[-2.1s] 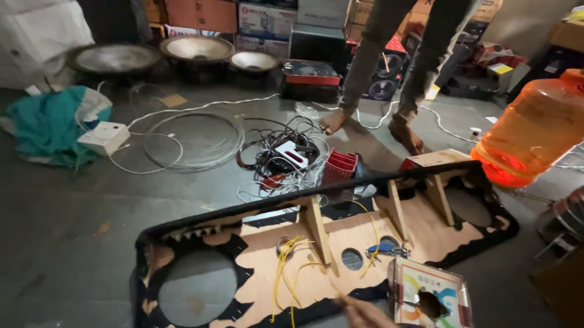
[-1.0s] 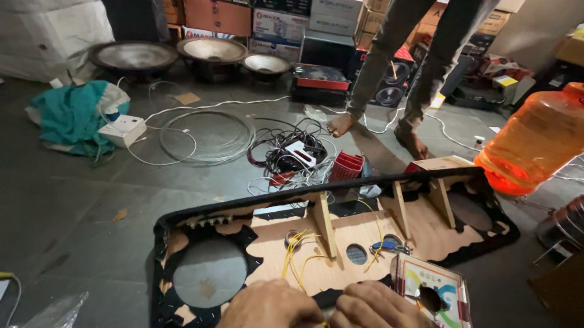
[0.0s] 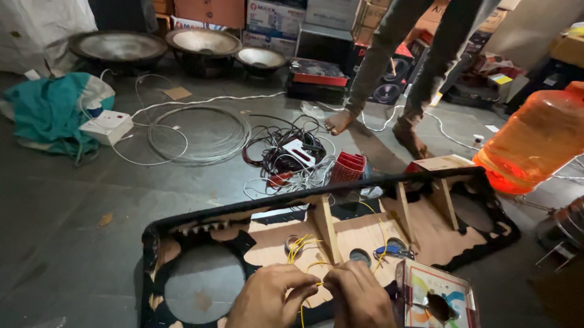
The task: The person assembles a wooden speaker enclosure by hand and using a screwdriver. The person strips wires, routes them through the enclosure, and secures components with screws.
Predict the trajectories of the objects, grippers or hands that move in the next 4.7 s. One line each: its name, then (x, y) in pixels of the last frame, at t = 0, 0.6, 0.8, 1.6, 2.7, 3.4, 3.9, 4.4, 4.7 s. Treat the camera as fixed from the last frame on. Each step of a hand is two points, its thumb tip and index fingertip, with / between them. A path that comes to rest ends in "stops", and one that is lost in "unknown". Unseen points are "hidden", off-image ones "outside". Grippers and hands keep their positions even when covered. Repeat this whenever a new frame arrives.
short yellow wire: (317, 285) (308, 280) (304, 307) (239, 291) (244, 296) (236, 302) (151, 267) (202, 247) (182, 229)
left hand: (313, 293)/(314, 285) (306, 282)/(306, 275) (310, 288)/(312, 278) (312, 295)/(315, 287) (316, 301)/(318, 290) (312, 290)/(314, 279) (212, 239)/(208, 236) (194, 251)/(194, 249) (180, 231)/(176, 224)
right hand: (329, 283)/(331, 278) (320, 275)/(323, 274) (325, 273)/(328, 275) (335, 305)/(326, 295) (333, 303)/(332, 299) (328, 291)/(326, 288) (288, 194)/(286, 188) (281, 182)/(278, 174) (291, 178)/(292, 178)

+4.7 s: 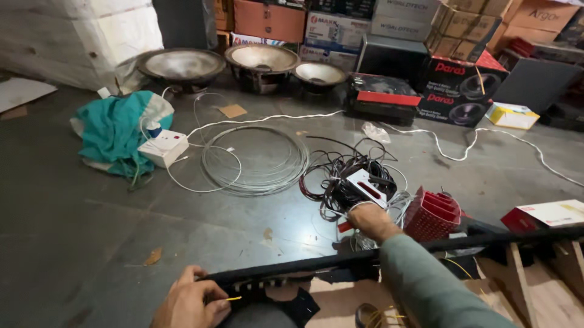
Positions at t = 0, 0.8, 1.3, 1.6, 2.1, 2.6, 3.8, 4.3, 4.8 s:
short yellow wire: (230, 299) (234, 304) (234, 301) (237, 299) (235, 300) outside outside outside outside
red-handled screwdriver: (347, 226) (366, 221) (396, 233) (410, 240) (437, 236) outside outside stops
left hand: (228, 302)/(224, 290) (226, 308)/(223, 302) (232, 308)/(228, 303) (234, 306)/(230, 299) (231, 306)/(226, 300) (232, 316)/(227, 307) (257, 309)/(256, 305) (258, 309)/(254, 309) (255, 315)/(255, 314)
right hand: (356, 222)/(358, 222) (377, 225)/(369, 222) (400, 230)/(381, 228) (406, 257)/(398, 243) (460, 256)/(444, 217) outside outside outside outside

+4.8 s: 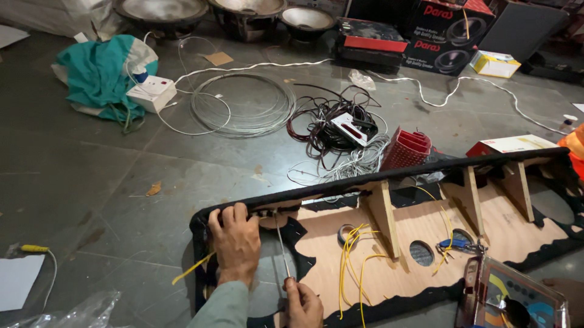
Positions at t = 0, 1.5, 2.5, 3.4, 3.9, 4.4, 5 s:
short yellow wire: (206, 258) (209, 248) (247, 206) (277, 224) (266, 225) (226, 276) (217, 265)
left hand: (253, 221)/(254, 221) (257, 220)/(252, 213) (254, 205)/(248, 206) (282, 227)/(276, 230) (282, 227)/(273, 232) (270, 219)/(262, 229) (254, 218)/(255, 218)
right hand: (290, 283)/(286, 286) (289, 281)/(282, 287) (293, 278)/(282, 289) (289, 278)/(283, 282) (287, 282)/(293, 273) stops

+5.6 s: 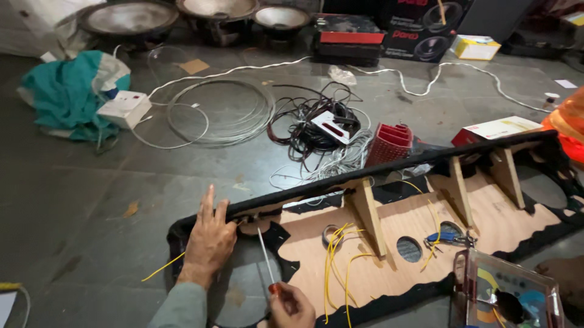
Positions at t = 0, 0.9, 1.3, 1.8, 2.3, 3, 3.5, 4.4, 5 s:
short yellow wire: (179, 257) (184, 239) (184, 238) (187, 239) (191, 237) (196, 259) (198, 258) (199, 262) (197, 257)
left hand: (233, 227)/(229, 224) (238, 220)/(237, 214) (236, 222)/(236, 218) (237, 221)/(235, 220) (240, 221)/(237, 218) (246, 218)/(243, 210) stops

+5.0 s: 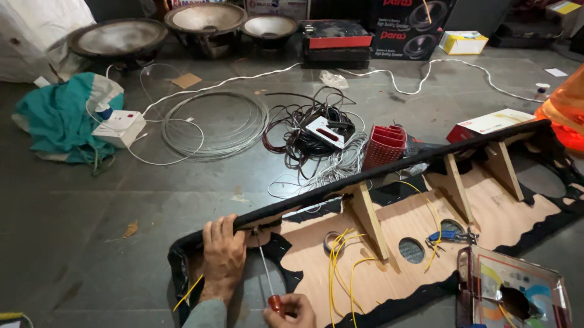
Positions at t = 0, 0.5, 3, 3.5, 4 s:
short yellow wire: (199, 279) (201, 278) (203, 263) (210, 266) (264, 256)
red-handled screwdriver: (272, 292) (274, 291) hidden hidden (340, 270)
left hand: (243, 237)/(242, 227) (246, 236)/(244, 227) (244, 231)/(241, 229) (251, 232)/(248, 230) (316, 247)/(313, 232)

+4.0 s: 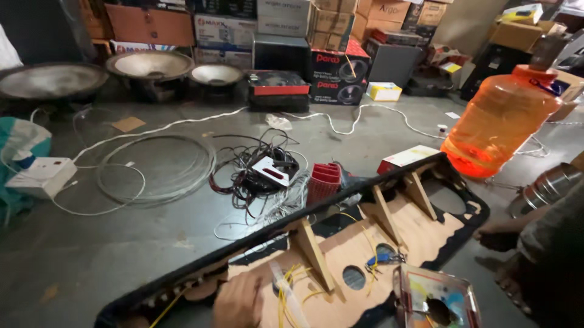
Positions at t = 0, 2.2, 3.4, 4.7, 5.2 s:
red-handled screwdriver: (290, 305) hidden outside outside (285, 324)

